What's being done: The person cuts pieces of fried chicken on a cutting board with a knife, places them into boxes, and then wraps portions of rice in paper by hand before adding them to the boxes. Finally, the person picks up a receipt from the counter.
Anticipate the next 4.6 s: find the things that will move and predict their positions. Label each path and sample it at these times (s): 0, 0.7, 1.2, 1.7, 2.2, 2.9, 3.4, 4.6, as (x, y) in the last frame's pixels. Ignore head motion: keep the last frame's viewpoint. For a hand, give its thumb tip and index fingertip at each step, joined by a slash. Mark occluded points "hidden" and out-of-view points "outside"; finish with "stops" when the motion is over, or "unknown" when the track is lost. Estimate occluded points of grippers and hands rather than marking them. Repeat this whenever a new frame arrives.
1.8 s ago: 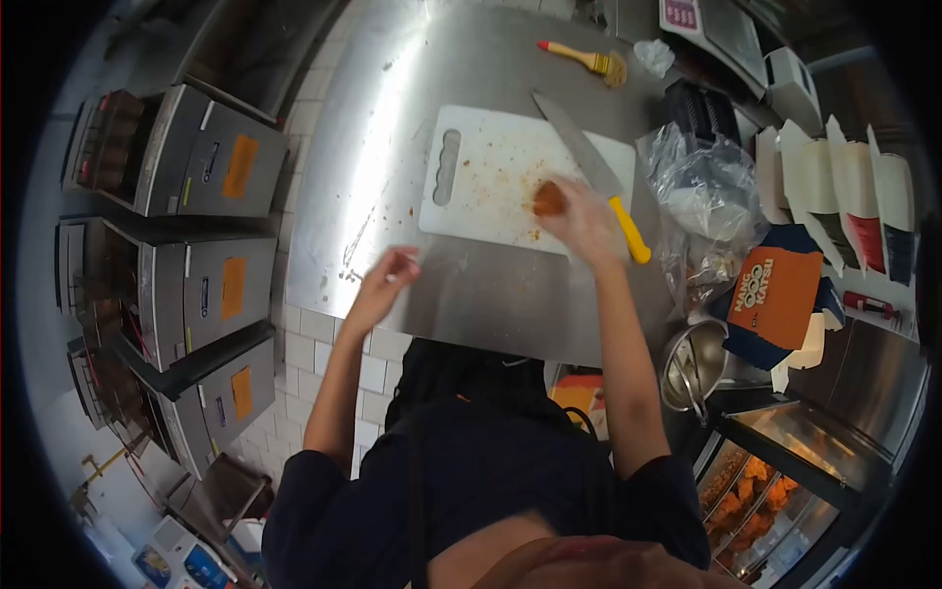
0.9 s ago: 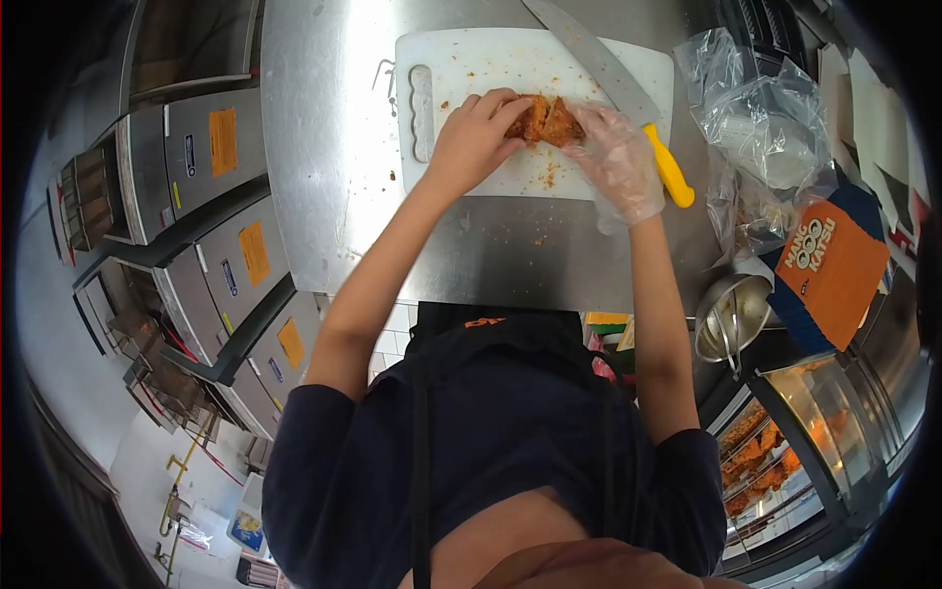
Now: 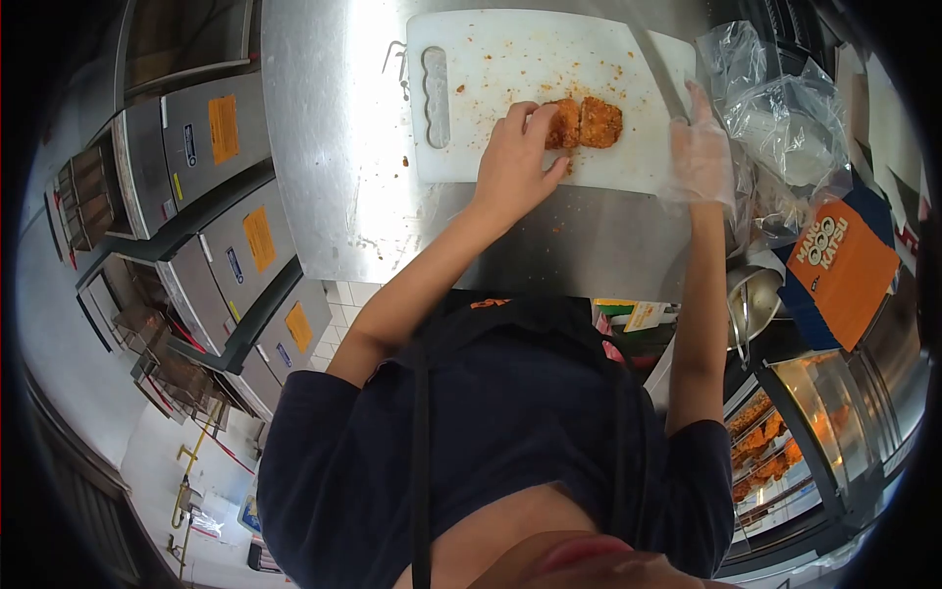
yellow-handled knife: (670, 88) (641, 85) (633, 139) (617, 139) (630, 140) (564, 159) (674, 145) (685, 178)
fried chicken cutlet: (583, 124) (581, 122) (584, 120) (584, 120) (584, 120) (584, 120) (584, 120) (640, 480)
left hand: (564, 159)/(556, 107) (559, 146)/(556, 109) (682, 87)/(694, 59) (669, 70)/(683, 26) (689, 68)/(701, 21) (577, 55)/(562, 9) (361, 146)/(317, 144) (569, 372)/(567, 345)
right hand: (662, 119)/(687, 85) (610, 116)/(624, 103) (635, 169)/(646, 173) (632, 176)/(646, 183) (641, 166)/(656, 174) (589, 181)/(597, 186) (664, 145)/(695, 142) (645, 477)/(651, 484)

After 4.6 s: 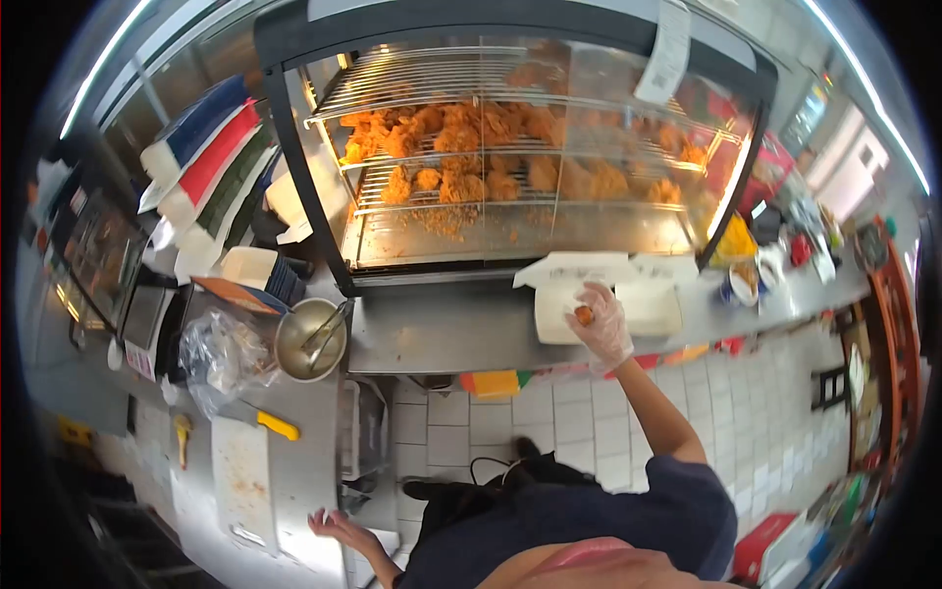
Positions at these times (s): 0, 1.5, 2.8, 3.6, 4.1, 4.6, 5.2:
yellow-handled knife: (262, 418) (262, 418) (258, 438) (228, 456) (256, 456) (247, 460) (243, 458)
fried chicken cutlet: hidden hidden (217, 484) (220, 485) (220, 485) (237, 479) (216, 479)
left hand: (330, 508)/(309, 509) (303, 506)/(292, 502) (201, 483)/(185, 489) (199, 473)/(186, 473) (209, 488)/(197, 501) (245, 479)/(238, 478) (201, 478)/(198, 483)
right hand: (570, 313)/(580, 293) (339, 144)/(345, 110) (259, 434)/(265, 421) (219, 449)/(223, 435) (244, 445)/(246, 435) (234, 443)/(237, 431) (229, 443)/(237, 440)

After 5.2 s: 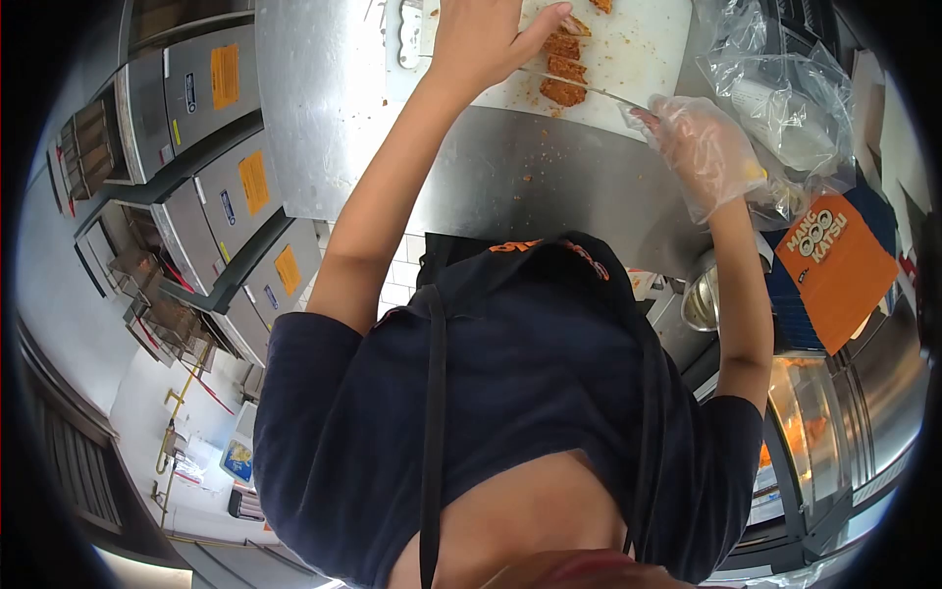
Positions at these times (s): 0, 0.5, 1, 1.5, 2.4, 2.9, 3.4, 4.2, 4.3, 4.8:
yellow-handled knife: (606, 94) (605, 94) (607, 88) (602, 122) (604, 118) (597, 112) (682, 103) stops
fried chicken cutlet: (562, 68) (562, 68) (562, 68) (562, 68) (562, 68) (562, 68) (562, 68) (546, 19) (550, 30) (621, 390)
left hand: (563, 13)/outside (552, 3)/outside outside (539, 18)/outside (536, 13)/outside (542, 20)/outside (371, 94)/(332, 77) (359, 190)/(329, 170) (373, 148)/(346, 121) (616, 287)/(637, 267)
right hand: (652, 115)/(650, 110) (639, 108)/(644, 101) (629, 97)/(646, 98) (635, 138)/(642, 137) (634, 140)/(645, 138) (629, 133)/(640, 130) (666, 95)/(690, 96) (542, 28)/(537, 10) (540, 49)/(541, 28) (605, 401)/(619, 386)

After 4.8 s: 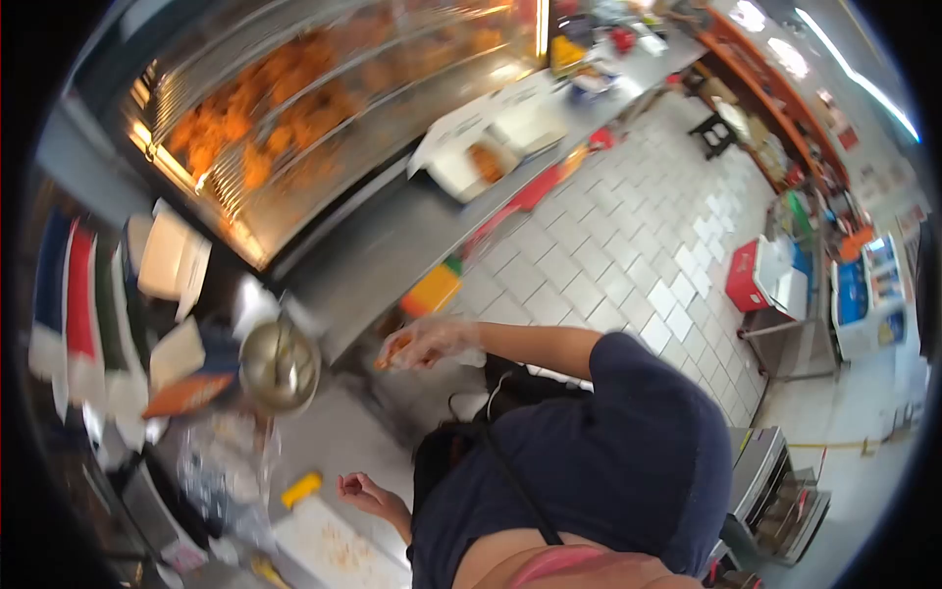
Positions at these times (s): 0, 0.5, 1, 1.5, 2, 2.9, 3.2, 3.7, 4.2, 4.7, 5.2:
fried chicken cutlet: (389, 358) (512, 122) (516, 135) (520, 127) (523, 130) (528, 136) stops
sliding glass door of the food warmer: (375, 81) (375, 81) (375, 81) (375, 81) (375, 81) (375, 81) (375, 81) (375, 81) (375, 81) (375, 81) (395, 73)
left hand: (355, 478)/(337, 477) (432, 241)/(404, 233) (453, 193)/(422, 191) (482, 170)/(444, 173) (481, 161)/(451, 165) (470, 164)/(455, 169) (504, 141)/(494, 144) (534, 93)/(528, 91) (628, 37)/(612, 56) (575, 24)/(563, 9) (483, 37)/(479, 18)
right hand: (406, 365)/(389, 363) (520, 136)/(512, 126) (531, 150)/(523, 141) (538, 140)/(527, 128) (542, 131)/(531, 117) (578, 109)/(570, 109) (618, 76)/(607, 78) (709, 79)/(703, 77) (703, 53)/(682, 45) (628, 30)/(598, 40) outside/(666, 11)

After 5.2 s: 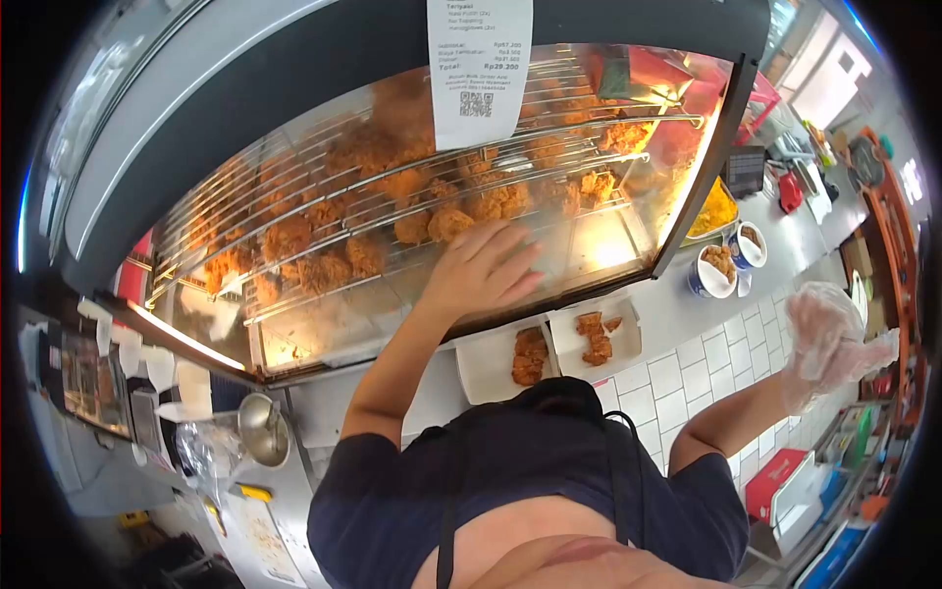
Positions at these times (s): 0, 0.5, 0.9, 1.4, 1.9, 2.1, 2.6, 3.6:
sliding glass door of the food warmer: (442, 221) (289, 262) (285, 284) stops
left hand: (534, 270)/(535, 242) (350, 297)/(316, 272) (413, 325)/(417, 293) (690, 349)/(708, 362) (718, 324)/(719, 308) (686, 322)/(694, 308) (608, 389)/(595, 362) (368, 506)/(368, 504)
right hand: (881, 332)/(841, 359) (853, 416)/(829, 334) (794, 456)/(844, 382) (739, 399)/(711, 407) (724, 319)/(696, 297) (700, 313)/(688, 291) (680, 216)/(678, 202) (444, 480)/(438, 476)

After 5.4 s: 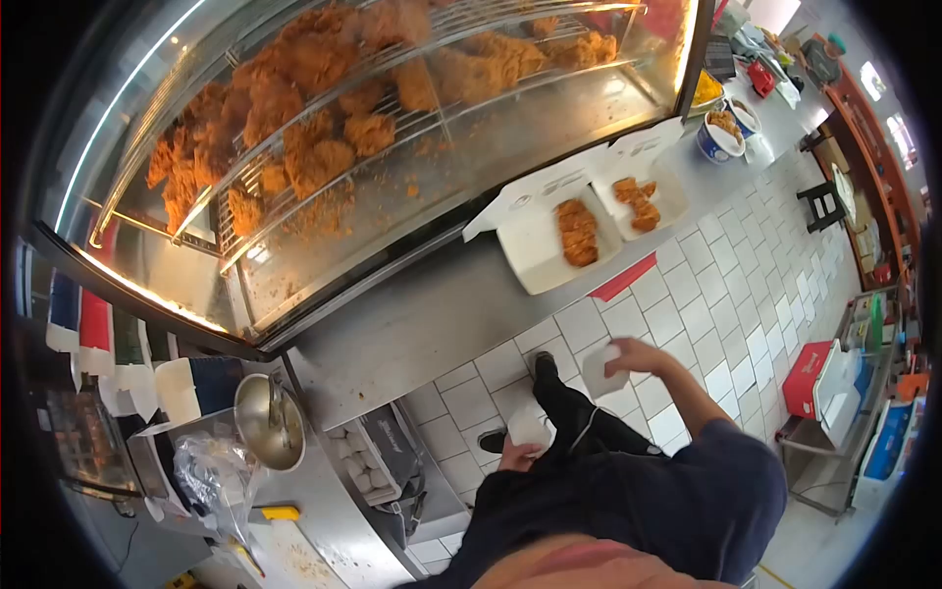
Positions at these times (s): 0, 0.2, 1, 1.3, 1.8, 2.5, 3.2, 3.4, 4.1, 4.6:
paper-wrapped rice portion: (602, 371) (561, 225) (518, 284) stops
paper-wrapped rice portion: (528, 428) (551, 390) (601, 196) (648, 190) (676, 171) (677, 163) (624, 192) (618, 188) (652, 201) (657, 198)
white paper takeout box: (642, 193) (642, 193) (642, 193) (642, 193) (642, 193) (642, 193) (642, 193) (642, 193) (663, 185) (663, 186)
left hand: (528, 446)/(524, 422) (567, 417)/(541, 355) (616, 201)/(574, 161) (662, 217)/(652, 168) (693, 191)/(670, 150) (693, 186)/(667, 142) (644, 208)/(606, 177) (632, 196)/(598, 169) (649, 203)/(624, 195) (662, 218)/(636, 180)
right hand: (602, 372)/(600, 352) (566, 252)/(569, 210) (594, 272)/(582, 258) (616, 229)/(606, 210) (688, 174)/(681, 171) (661, 106)/(656, 56) (701, 197)/(694, 184) (687, 216)/(678, 194) (696, 209)/(688, 196) (694, 210)/(686, 196)

